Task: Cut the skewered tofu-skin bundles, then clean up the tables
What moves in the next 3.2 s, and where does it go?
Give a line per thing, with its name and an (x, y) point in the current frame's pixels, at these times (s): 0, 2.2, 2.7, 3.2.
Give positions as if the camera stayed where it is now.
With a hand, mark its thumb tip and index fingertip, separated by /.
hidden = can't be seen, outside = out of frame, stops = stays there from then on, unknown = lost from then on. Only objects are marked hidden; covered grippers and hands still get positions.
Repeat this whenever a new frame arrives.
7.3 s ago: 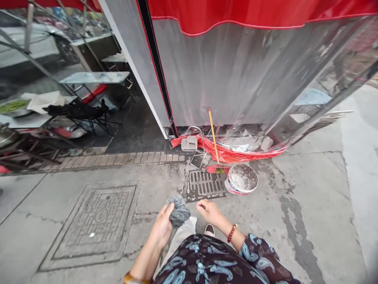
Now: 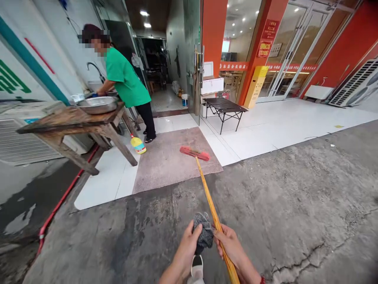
gray cleaning rag: (203, 231) (176, 80) (164, 73) (161, 74)
red broom with yellow handle: (205, 185) hidden hidden (173, 80)
left hand: (202, 225)/(200, 219) (174, 78)/(174, 81) (164, 71)/(164, 74) (160, 72)/(160, 75)

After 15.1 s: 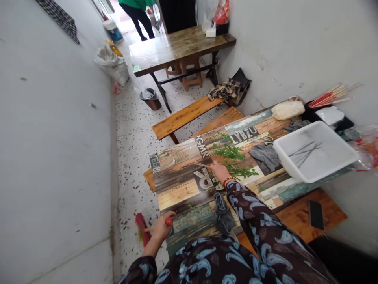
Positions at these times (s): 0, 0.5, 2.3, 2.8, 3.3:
red broom with yellow handle: (149, 229) (151, 234) hidden (195, 196) (172, 222)
thin wooden skewers: (203, 165) (216, 163) (318, 137) (276, 156) (273, 154)
right hand: (213, 169)/(212, 169) (225, 165)/(220, 163) (328, 147)/(318, 147) (287, 164)/(280, 164) (282, 157)/(274, 158)

